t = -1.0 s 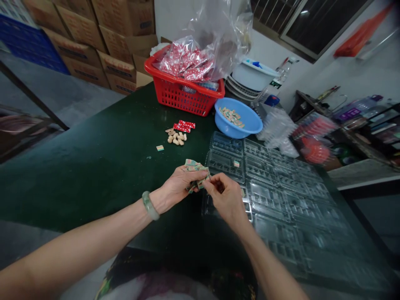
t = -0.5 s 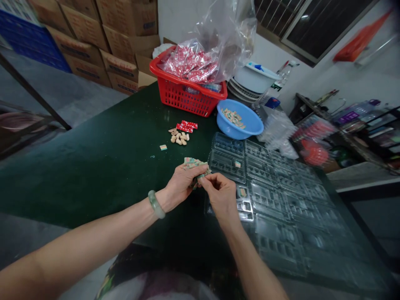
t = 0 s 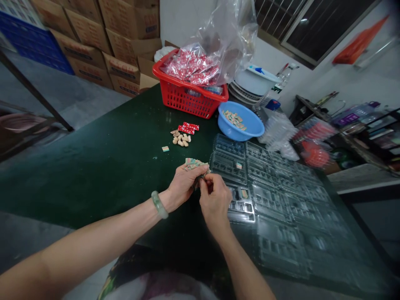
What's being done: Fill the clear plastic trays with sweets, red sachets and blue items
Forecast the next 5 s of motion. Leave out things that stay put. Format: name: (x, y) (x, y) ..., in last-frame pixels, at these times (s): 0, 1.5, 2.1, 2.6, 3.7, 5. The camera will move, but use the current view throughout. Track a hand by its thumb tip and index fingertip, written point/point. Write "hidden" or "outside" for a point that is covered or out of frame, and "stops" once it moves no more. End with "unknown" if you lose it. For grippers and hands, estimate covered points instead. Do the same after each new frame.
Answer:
handful of striped sweets: (197, 169) (202, 175) (201, 174) (202, 173) (204, 178) (199, 173)
left hand: (209, 167)/(203, 169) (212, 169)/(209, 171) (207, 165)/(206, 166) (212, 169)/(211, 170) (213, 175)/(214, 174) (203, 168)/(207, 163)
right hand: (204, 179)/(203, 180) (245, 161)/(244, 160) (223, 167)/(223, 172) (217, 170)/(217, 183) (218, 173)/(219, 181) unknown

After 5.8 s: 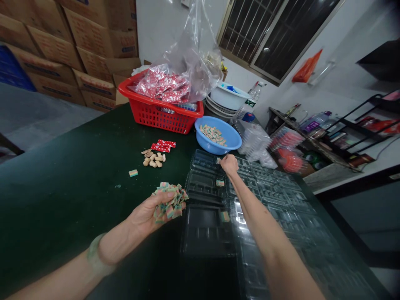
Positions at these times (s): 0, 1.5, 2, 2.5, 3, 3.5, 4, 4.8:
handful of striped sweets: (170, 203) (169, 199) (169, 201) (165, 200) (168, 202) (172, 206) (171, 207) (159, 191)
left hand: (176, 196)/(180, 188) (173, 188)/(175, 185) (175, 190)/(174, 190) (177, 192)/(173, 196) (176, 190)/(175, 190) (181, 201)/(183, 197) (180, 199)/(179, 198) (168, 183)/(167, 179)
right hand: (221, 159)/(223, 159) (194, 190)/(194, 189) (186, 207)/(186, 207) (178, 209)/(175, 209) (192, 203)/(195, 193) (192, 204)/(192, 196) (185, 207)/(183, 198) (184, 220)/(180, 218)

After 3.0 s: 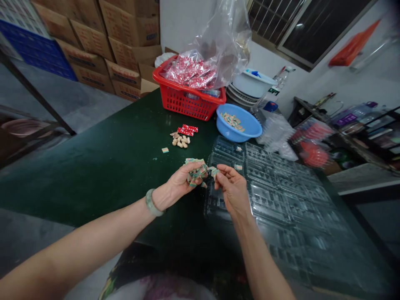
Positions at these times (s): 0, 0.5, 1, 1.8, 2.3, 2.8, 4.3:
handful of striped sweets: (196, 172) (201, 175) (199, 176) (190, 162) (190, 163) (190, 163) hidden
striped sweet: (213, 172) (214, 172) (209, 174) hidden hidden (194, 192) hidden
left hand: (203, 163)/(202, 164) (208, 172)/(209, 170) (207, 170)/(206, 170) (197, 156)/(196, 153) stops
right hand: (218, 173)/(219, 167) (218, 174)/(217, 169) (211, 177)/(209, 170) (207, 190)/(203, 188) (202, 191)/(197, 190) (199, 192)/(194, 192) unknown

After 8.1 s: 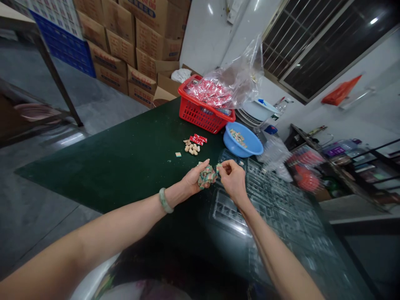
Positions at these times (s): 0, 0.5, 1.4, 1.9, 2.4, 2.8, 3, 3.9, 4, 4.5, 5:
striped sweet: (219, 167) (218, 169) (218, 172) (230, 178) (243, 184) (252, 189) (286, 195) (266, 184) (266, 184) (267, 184) (269, 187)
left hand: (210, 160)/(213, 169) (209, 160)/(209, 167) (204, 158)/(207, 167) (204, 158)/(203, 165) (203, 157)/(204, 166) (203, 158)/(208, 163) (205, 160)/(211, 165) (202, 159)/(208, 163) (202, 159)/(208, 164) (204, 160)/(211, 164) (215, 166)/(221, 175)
right hand: (220, 167)/(219, 169) (209, 166)/(208, 171) (218, 171)/(220, 170) (207, 180)/(205, 178) (208, 178)/(206, 175) (256, 190)/(260, 187) (287, 195)/(290, 197) (268, 184)/(268, 184) (267, 184)/(269, 184) (272, 189)/(267, 185) (241, 176)/(236, 171)

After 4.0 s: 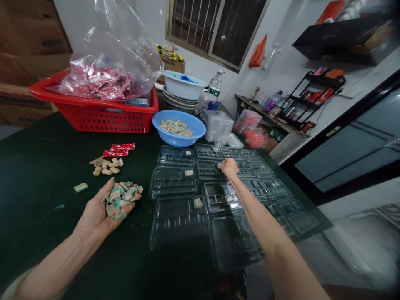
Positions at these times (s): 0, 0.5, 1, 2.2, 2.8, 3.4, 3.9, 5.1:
handful of striped sweets: (123, 200) (125, 200) (129, 212) (119, 213) (128, 209) (127, 207) (131, 205) (131, 202)
striped sweet: hidden hidden hidden hidden (138, 191) (186, 190) (245, 192) (232, 185)
left hand: (117, 184)/(131, 184) (118, 184)/(134, 184) (129, 188)/(143, 194) (122, 188)/(128, 200) (124, 186)/(139, 193) (126, 186)/(134, 192) (131, 186)/(140, 191) (129, 186)/(140, 188)
right hand: (220, 165)/(222, 164) (225, 168)/(220, 166) (168, 184)/(162, 179) (124, 202)/(127, 204) (138, 191)/(146, 188) (189, 189)/(189, 185) (245, 192)/(248, 190) (235, 184)/(233, 180)

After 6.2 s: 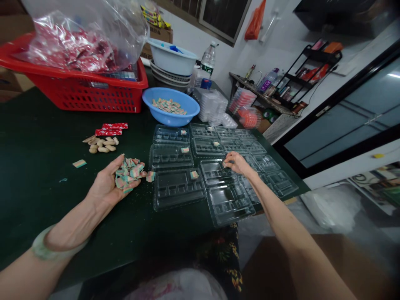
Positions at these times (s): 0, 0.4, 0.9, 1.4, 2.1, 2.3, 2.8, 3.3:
right hand: (225, 164)/(224, 165) (229, 160)/(227, 160) (230, 156)/(229, 155) (228, 159)/(228, 160) (228, 161)/(225, 160) (228, 161)/(227, 162) (227, 162)/(224, 160) (230, 157)/(228, 158)

